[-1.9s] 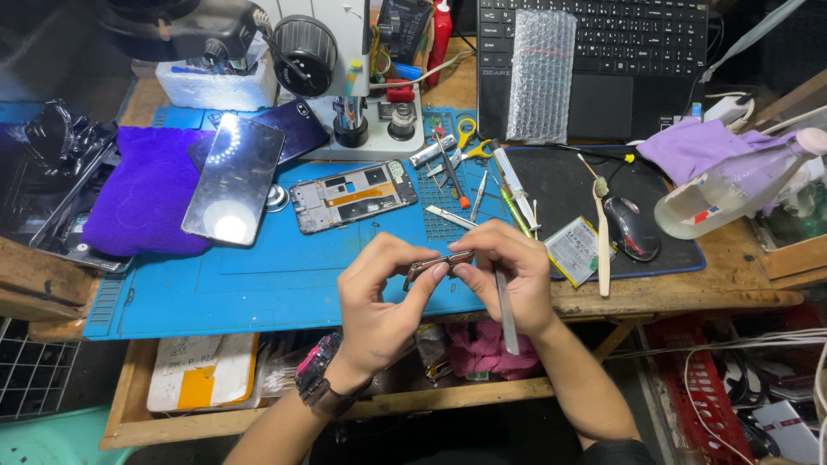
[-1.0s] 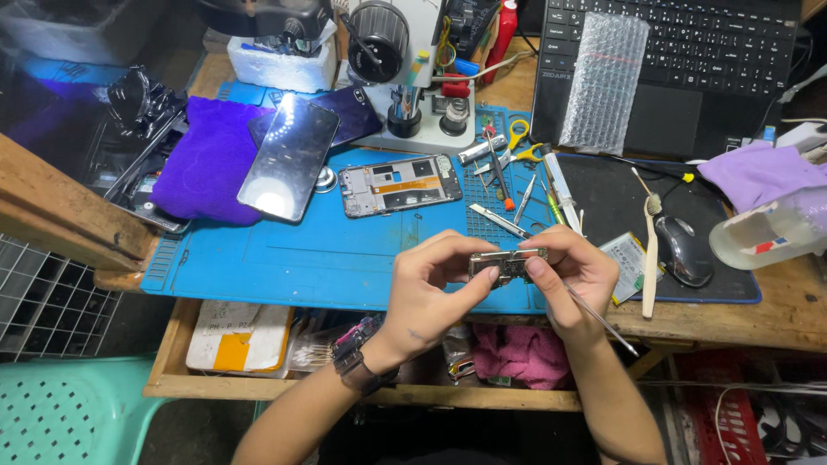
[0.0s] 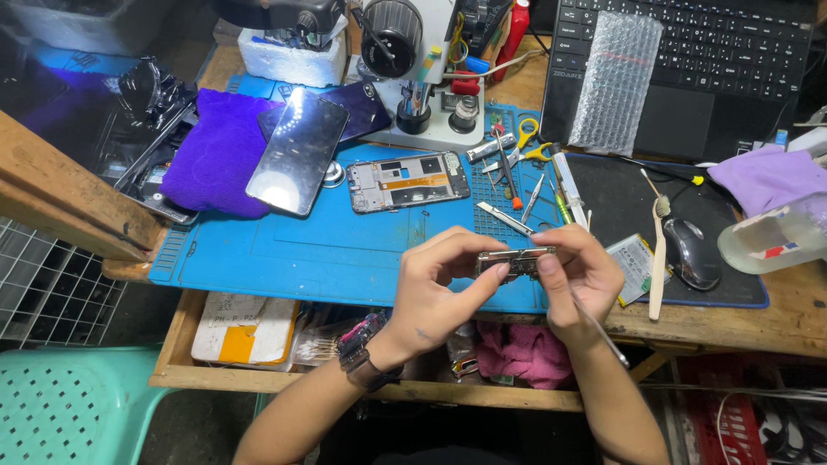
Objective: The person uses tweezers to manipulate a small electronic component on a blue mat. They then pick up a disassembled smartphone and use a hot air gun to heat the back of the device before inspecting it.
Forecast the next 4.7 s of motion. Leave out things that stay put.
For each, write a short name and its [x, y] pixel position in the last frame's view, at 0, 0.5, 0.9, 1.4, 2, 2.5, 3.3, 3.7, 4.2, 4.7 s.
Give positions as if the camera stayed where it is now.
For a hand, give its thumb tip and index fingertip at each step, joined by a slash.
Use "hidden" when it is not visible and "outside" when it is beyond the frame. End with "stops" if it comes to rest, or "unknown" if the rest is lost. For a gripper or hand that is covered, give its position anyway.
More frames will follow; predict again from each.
small phone circuit board: [513, 262] [514, 268] [517, 267] [522, 269] [522, 268] [524, 259] [477, 234] [424, 258] [438, 269] [437, 277]
curved metal tweezers: [597, 325] [641, 339] [617, 349] [604, 355] [617, 358] [625, 317] [662, 337] [665, 207] [560, 205] [561, 204]
left hand: [502, 270]/[503, 250] [502, 271]/[505, 254] [505, 270]/[508, 253] [511, 275]/[514, 257] [509, 281]/[516, 267] [507, 272]/[512, 259] [465, 254]/[459, 227] [424, 264]/[420, 236] [435, 273]/[423, 248] [397, 212]/[396, 189]
right hand: [550, 255]/[543, 241] [668, 308]/[606, 281] [584, 307]/[559, 291] [570, 303]/[554, 296] [579, 294]/[559, 298] [604, 265]/[571, 289] [625, 311]/[603, 294] [660, 202]/[623, 208] [551, 208]/[551, 195] [544, 215]/[534, 213]

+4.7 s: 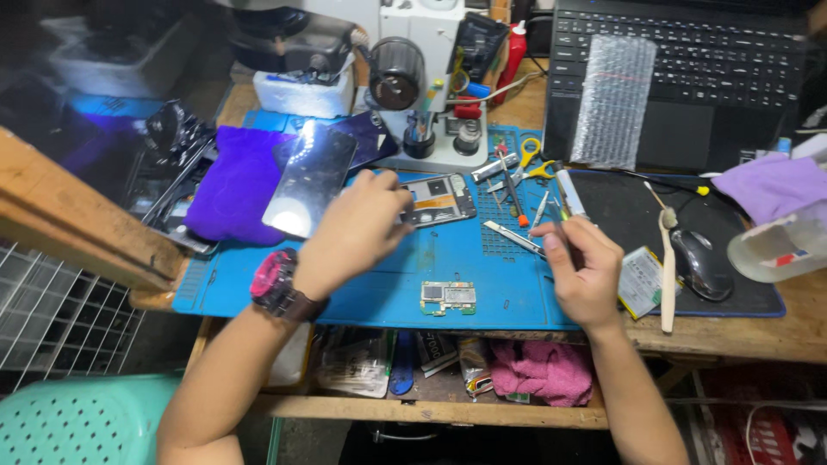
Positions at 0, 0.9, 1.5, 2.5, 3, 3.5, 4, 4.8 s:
small phone circuit board: [448, 297] [450, 291] [448, 292] [379, 262] [386, 259] stops
curved metal tweezers: [566, 222] [531, 267] [517, 275] [473, 239] [489, 236] stops
dark phone back cover: [364, 137] [364, 137] [364, 137] [364, 137] [381, 138] [390, 126] [363, 107] [350, 137]
left hand: [407, 235]/[405, 213] [416, 311]/[431, 270] [420, 315]/[428, 271] [371, 248]/[373, 225] [396, 177]/[364, 105] [392, 172]/[409, 94] [360, 116]/[402, 45] [340, 167]/[392, 106]
right hand: [550, 233]/[541, 232] [524, 255]/[495, 276] [522, 263]/[491, 276] [501, 218]/[495, 205] [502, 218]/[492, 206] [511, 221]/[504, 204] [507, 218]/[504, 203] [535, 202]/[531, 188]

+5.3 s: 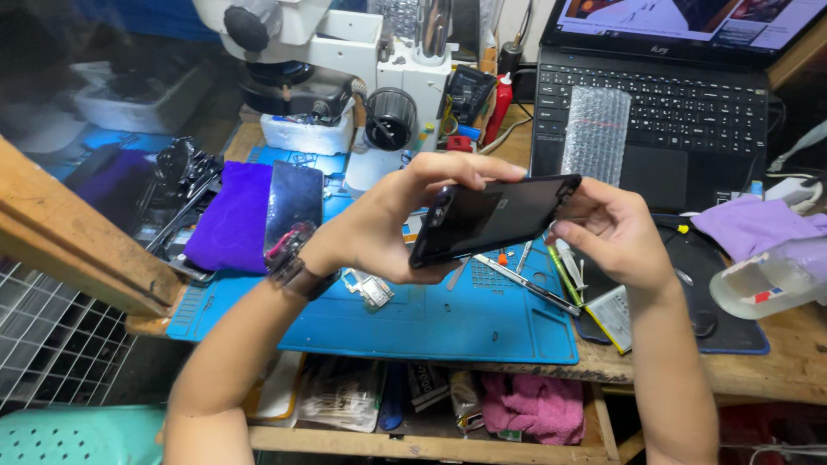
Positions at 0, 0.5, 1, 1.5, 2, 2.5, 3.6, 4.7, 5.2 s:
dark phone back cover: [494, 218] [500, 230] [470, 290] [470, 304] [467, 311] [466, 313] [445, 253] [454, 286] [458, 286]
cream toothbrush: [642, 288] [642, 288] [642, 288] [643, 294] [592, 252] [590, 251] [598, 256] stops
left hand: [456, 271]/[469, 188] [456, 244]/[471, 207] [435, 294]/[470, 263] [420, 316]/[466, 289] [421, 349]/[498, 276] [415, 325]/[491, 277] [408, 269]/[457, 218] [413, 291]/[472, 252] [414, 292]/[472, 252]
right hand: [556, 226]/[546, 189] [577, 241]/[574, 223] [661, 262]/[665, 244] [639, 289]/[651, 276] [573, 245]/[579, 236] [568, 229]/[569, 221] [503, 301]/[507, 295] unknown

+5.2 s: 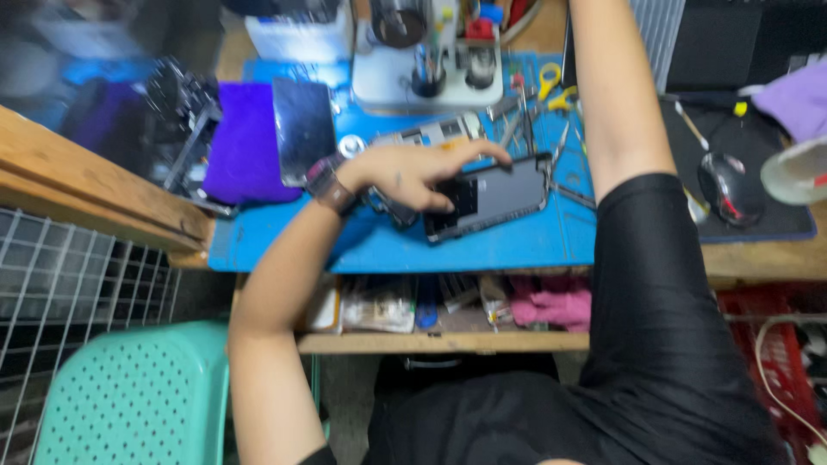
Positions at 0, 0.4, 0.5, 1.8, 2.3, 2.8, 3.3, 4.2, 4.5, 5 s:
dark phone back cover: [487, 198] [494, 186] [497, 179] [501, 166] [495, 164] [501, 168] [499, 173] stops
black rotary tool with thin metal rod: hidden hidden hidden [587, 379] [550, 326] [543, 318] stops
left hand: [445, 209]/[503, 162] [452, 199]/[507, 151] [464, 198]/[529, 141] [493, 138]/[498, 126] [490, 121]/[511, 105] [496, 128]/[512, 119] [496, 133]/[517, 110] [497, 133]/[512, 112] [503, 133]/[515, 114] [495, 135]/[511, 114]

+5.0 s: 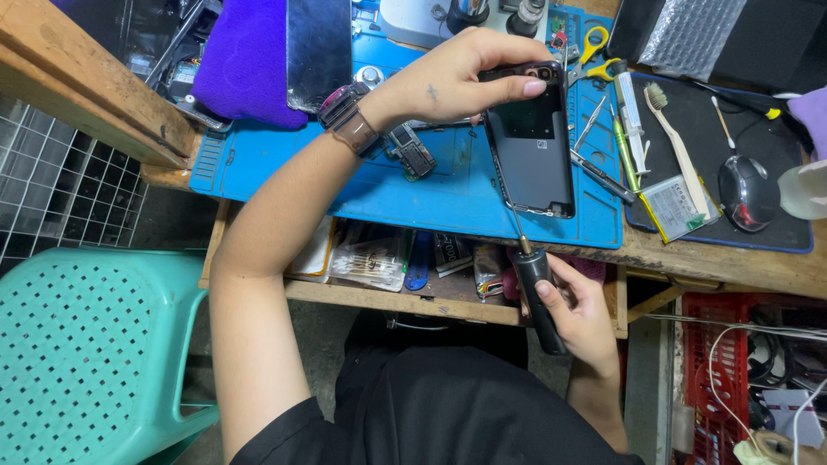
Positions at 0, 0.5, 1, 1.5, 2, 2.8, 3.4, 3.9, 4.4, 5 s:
dark phone back cover: [529, 141] [527, 139] [529, 132] [549, 111] [590, 39] [631, 108] [635, 110] [592, 139] [495, 199] [518, 223]
black rotary tool with thin metal rod: [540, 301] [541, 302] [555, 320] [591, 330] [598, 287] [557, 294] [559, 295] [615, 306] [663, 300] [617, 302]
left hand: [536, 89]/[557, 68] [536, 88]/[555, 71] [542, 80]/[534, 78] [536, 97]/[543, 68] [546, 72]/[564, 25] [555, 132]/[604, 87] [564, 123]/[609, 95] [529, 172]/[586, 121] [470, 213]/[489, 166] [488, 255]/[490, 198]
right hand: [536, 285]/[526, 256] [536, 286]/[529, 256] [549, 325]/[545, 278] [587, 323]/[581, 306] [570, 266]/[585, 269] [544, 266]/[541, 270] [542, 273]/[543, 273] [615, 285]/[621, 243] [637, 293]/[682, 258] [591, 303]/[626, 263]

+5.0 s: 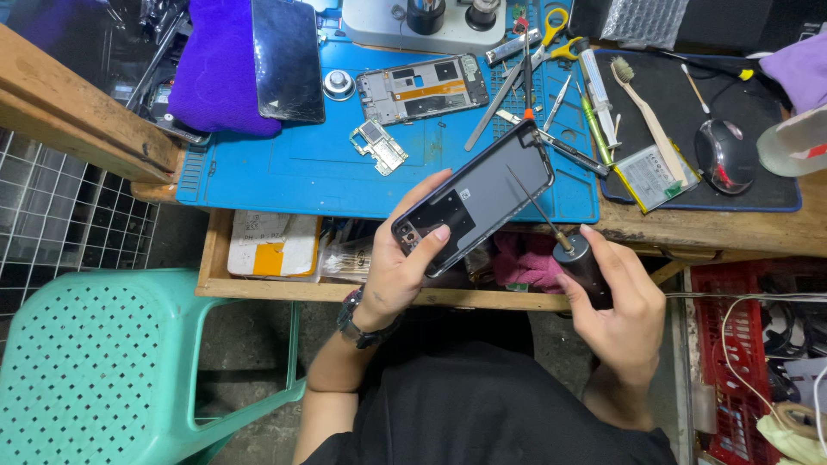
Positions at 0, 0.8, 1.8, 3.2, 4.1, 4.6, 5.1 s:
dark phone back cover: [474, 198] [492, 198] [495, 195] [505, 186] [511, 186] [486, 227] [517, 185]
black rotary tool with thin metal rod: [584, 269] [587, 258] [581, 254] [570, 262] [578, 258] [596, 235] [591, 205]
left hand: [447, 231]/[446, 176] [464, 232]/[461, 178] [471, 231]/[467, 175] [481, 217]/[476, 165] [480, 205]/[483, 155] [482, 184]/[485, 170] [509, 234]/[513, 177]
right hand: [561, 273]/[588, 228] [564, 262]/[589, 215] [562, 257]/[580, 214] [555, 267]/[566, 225] [564, 265]/[574, 221] [556, 235]/[566, 211] [548, 202]/[562, 192]

